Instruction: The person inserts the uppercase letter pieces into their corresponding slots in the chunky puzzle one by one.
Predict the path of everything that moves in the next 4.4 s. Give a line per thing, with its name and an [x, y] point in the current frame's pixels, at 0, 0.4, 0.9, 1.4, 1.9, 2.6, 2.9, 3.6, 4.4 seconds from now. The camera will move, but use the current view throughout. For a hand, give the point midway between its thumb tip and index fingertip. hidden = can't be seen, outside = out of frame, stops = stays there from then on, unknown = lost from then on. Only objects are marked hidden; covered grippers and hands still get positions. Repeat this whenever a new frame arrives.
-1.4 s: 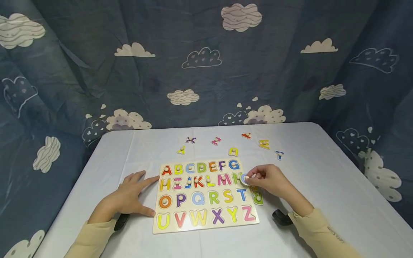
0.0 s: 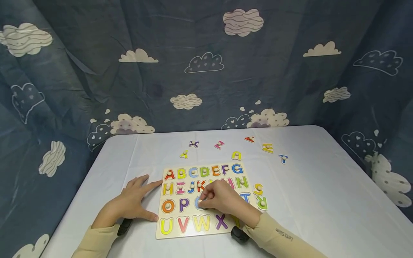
green letter R piece: [261, 203] [261, 203] [261, 203] [261, 203] [263, 202] [275, 198] [276, 200] [277, 200] [249, 198]
right hand: [206, 203] [206, 202] [227, 194] [266, 204] [267, 204] [281, 199] [281, 200] [282, 199] [253, 195]

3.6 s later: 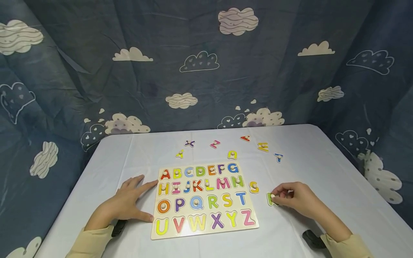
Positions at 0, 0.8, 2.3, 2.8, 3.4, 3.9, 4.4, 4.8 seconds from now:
green letter R piece: [272, 199] [244, 197] [213, 201] stops
yellow-orange letter S piece: [254, 187] [254, 187] [254, 187] [254, 187] [254, 187] [255, 187] [251, 185] [244, 187]
right hand: [276, 198] [248, 194] [220, 198] [251, 187] [260, 187] [261, 187] [257, 186] [250, 186]

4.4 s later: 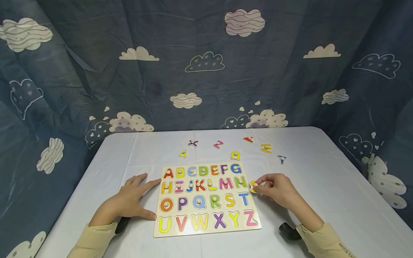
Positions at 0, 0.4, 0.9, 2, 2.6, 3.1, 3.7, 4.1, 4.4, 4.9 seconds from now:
yellow-orange letter S piece: [254, 186] [247, 188] [230, 196] [229, 200] stops
blue letter T piece: [282, 159] [282, 159] [282, 159] [282, 159] [282, 159] [281, 158] [281, 158] [280, 158] [279, 160] [270, 165]
right hand: [260, 187] [253, 187] [237, 197] [246, 188] [286, 159] [286, 158] [287, 160] [286, 159] [285, 160] [276, 166]

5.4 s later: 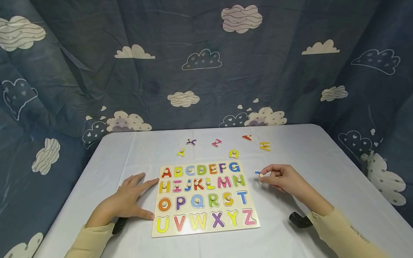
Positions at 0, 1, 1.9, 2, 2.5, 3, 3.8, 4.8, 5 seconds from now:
blue letter T piece: [259, 175] [241, 196] stops
yellow letter U piece: [234, 154] [234, 154] [234, 154] [234, 154] [233, 153] [233, 152] [237, 151] [222, 166] [209, 183]
right hand: [264, 176] [247, 197] [246, 165] [244, 158] [239, 153] [241, 151] [244, 153] [229, 166] [215, 183]

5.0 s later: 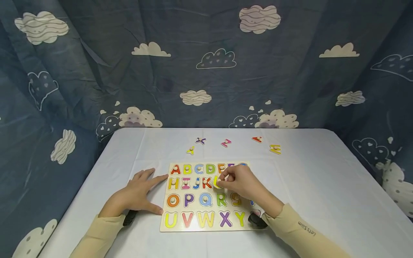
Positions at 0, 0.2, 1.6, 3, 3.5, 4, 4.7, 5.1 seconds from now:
yellow letter U piece: [218, 183] [205, 195] [169, 220] stops
right hand: [225, 183] [212, 197] [176, 221] [262, 141] [263, 141] [263, 140] [260, 146] [261, 146]

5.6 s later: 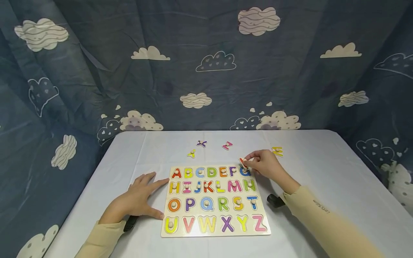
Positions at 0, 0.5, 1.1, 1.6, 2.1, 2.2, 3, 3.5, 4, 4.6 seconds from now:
red letter V piece: [244, 163] [220, 195] [197, 222] [188, 225] stops
right hand: [250, 162] [226, 193] [203, 221] [195, 224] [196, 223] [199, 218] [282, 152] [283, 151] [283, 152] [283, 155]

